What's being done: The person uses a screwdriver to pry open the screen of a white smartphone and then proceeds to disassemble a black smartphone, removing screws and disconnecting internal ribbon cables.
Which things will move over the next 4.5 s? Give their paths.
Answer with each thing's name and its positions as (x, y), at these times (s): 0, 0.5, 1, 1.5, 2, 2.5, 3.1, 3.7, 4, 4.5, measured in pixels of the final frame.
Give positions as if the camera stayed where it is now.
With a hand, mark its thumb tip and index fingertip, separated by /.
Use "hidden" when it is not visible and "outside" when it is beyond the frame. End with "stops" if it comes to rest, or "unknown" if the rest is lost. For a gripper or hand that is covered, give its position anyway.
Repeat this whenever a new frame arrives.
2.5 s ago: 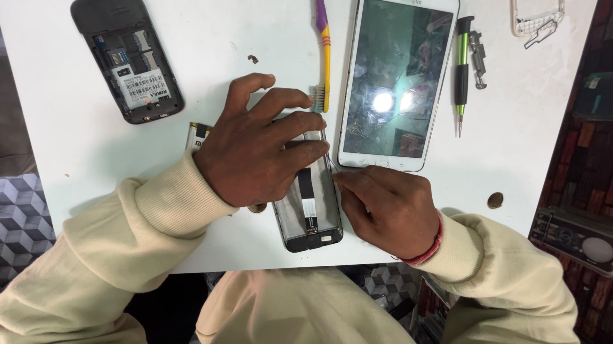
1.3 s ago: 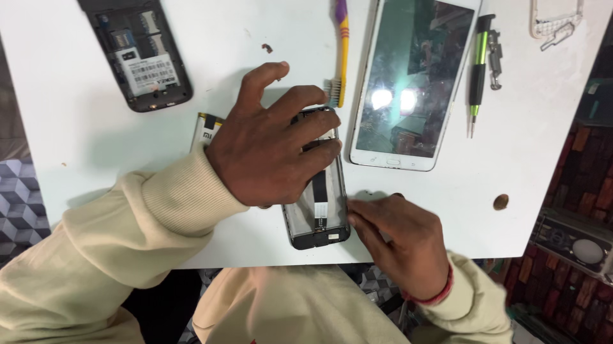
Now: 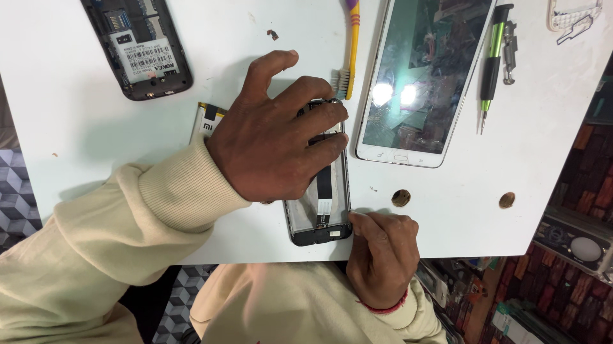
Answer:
left hand: (318, 145)/(327, 139) (318, 145)/(330, 134) (344, 172)/(338, 138) (342, 164)/(336, 138) (344, 170)/(336, 138) (343, 172)/(334, 142) (348, 169)/(338, 142) stops
right hand: (365, 229)/(354, 213) (353, 229)/(351, 219) (331, 228)/(348, 215) (325, 232)/(342, 222) (305, 280)/(336, 218) (320, 287)/(345, 192) (364, 324)/(362, 206) (352, 242)/(366, 216) (345, 243)/(360, 224) (323, 244)/(336, 218)

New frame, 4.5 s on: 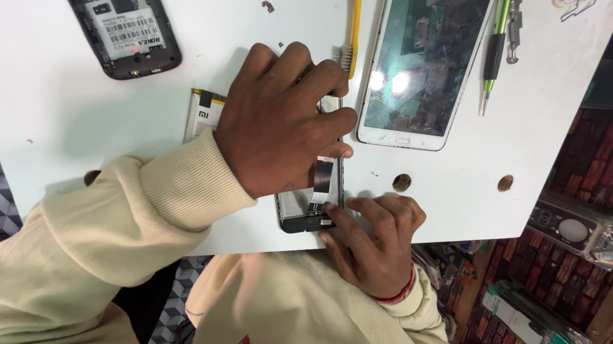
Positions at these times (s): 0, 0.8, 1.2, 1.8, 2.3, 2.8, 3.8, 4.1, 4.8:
small black speaker module: (312, 223) (395, 187) (434, 171) stops
left hand: (346, 157)/(338, 127) (347, 156)/(338, 126) (344, 156)/(338, 125) (345, 157)/(337, 126) (345, 157)/(337, 126) (346, 157)/(368, 80) (344, 157)/(339, 120) (343, 158)/(348, 112) (342, 158)/(338, 135)
right hand: (319, 235)/(333, 208) (438, 215)/(440, 214) (426, 196)/(430, 194) (343, 223)/(350, 220) stops

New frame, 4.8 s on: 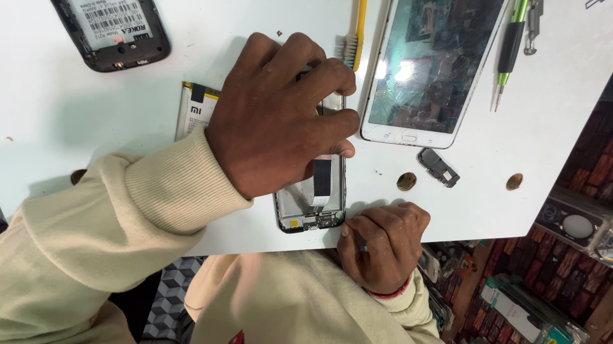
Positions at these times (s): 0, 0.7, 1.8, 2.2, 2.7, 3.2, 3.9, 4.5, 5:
thin black antenna wire: (345, 174) (346, 174) (347, 174) (347, 173) (348, 178) (347, 175) (347, 167) (357, 163) (368, 156)
left hand: (343, 154)/(340, 130) (343, 149)/(334, 130) (345, 148)/(333, 131) (345, 149)/(335, 130) (339, 147)/(333, 133) (305, 149)/(334, 129) (319, 128)/(344, 121) (316, 123)/(331, 120) (326, 115)/(333, 108)
right hand: (346, 221)/(353, 220) (346, 223)/(353, 220) (347, 222)/(352, 223) (345, 225)/(353, 223) (358, 233)/(359, 234) (362, 204)/(339, 192) (350, 202)/(337, 186) (362, 196)/(365, 194) (422, 182)/(410, 170)

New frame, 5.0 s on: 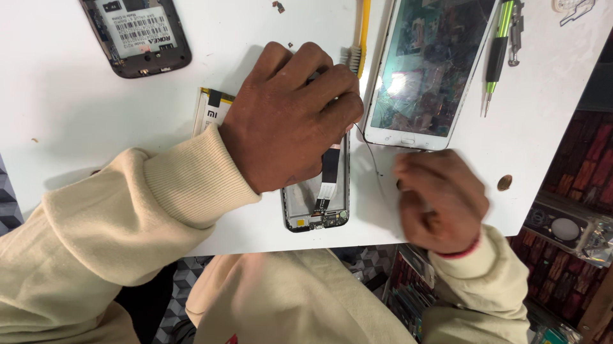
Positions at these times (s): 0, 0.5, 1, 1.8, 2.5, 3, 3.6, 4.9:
thin black antenna wire: (372, 155) (358, 130) (354, 132) (354, 127) (354, 129) (353, 131) (351, 134) (347, 138)
left hand: (330, 117)/(337, 110) (334, 116)/(334, 107) (324, 120)/(347, 110) (328, 118)/(346, 114) (338, 119)/(365, 87) (338, 126)/(368, 81) (340, 119)/(365, 82) (333, 123)/(351, 99)
right hand: (421, 181)/(409, 169) (363, 138)/(364, 121) (367, 135)/(366, 130) (363, 128)/(366, 123) (358, 127)/(365, 123) (356, 128)/(362, 126) (358, 131)/(367, 133) (351, 136)/(363, 143)

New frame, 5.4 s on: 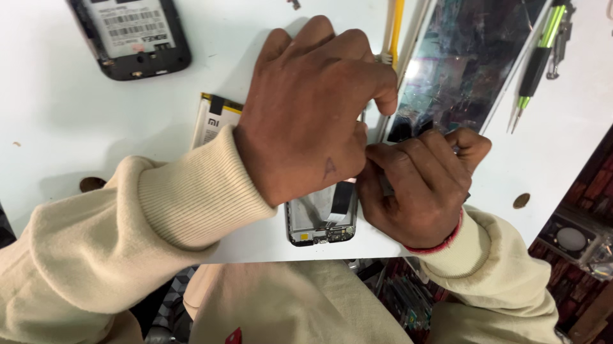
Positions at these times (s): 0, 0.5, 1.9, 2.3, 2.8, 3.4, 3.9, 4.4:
thin black antenna wire: (366, 147) (367, 163) (367, 158) (372, 160) (370, 159) (366, 145) (365, 144) (377, 170)
left hand: (339, 125)/(375, 114) (339, 132)/(370, 120) (339, 131)/(372, 119) (335, 128)/(372, 117) (331, 127)/(371, 116) (338, 123)/(368, 118) (338, 127)/(368, 117) (340, 124)/(364, 122)
right hand: (370, 154)/(374, 156) (384, 152)/(379, 144) (371, 158)/(369, 149) (388, 148)/(381, 142) (387, 145)/(374, 138) (372, 138)/(368, 137) (381, 136)/(367, 131) (389, 144)/(378, 139)

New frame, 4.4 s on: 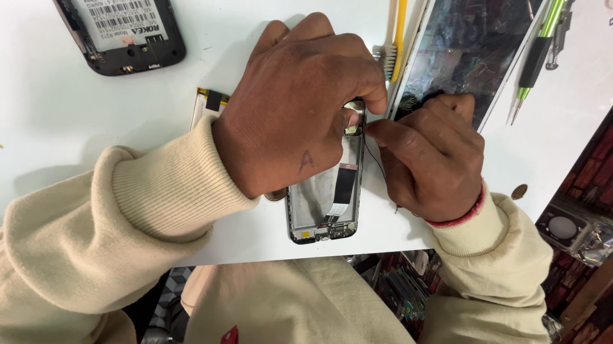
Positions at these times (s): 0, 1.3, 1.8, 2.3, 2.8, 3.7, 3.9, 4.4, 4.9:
thin black antenna wire: (377, 164) (380, 166) (382, 172) (363, 139) (365, 135) (371, 141) (374, 145) stops
right hand: (389, 137)/(379, 132) (378, 142)/(366, 127) (376, 139)/(366, 127) (373, 138)/(363, 124) (379, 137)/(372, 127) (385, 142)/(385, 145) (386, 146)/(392, 150) stops

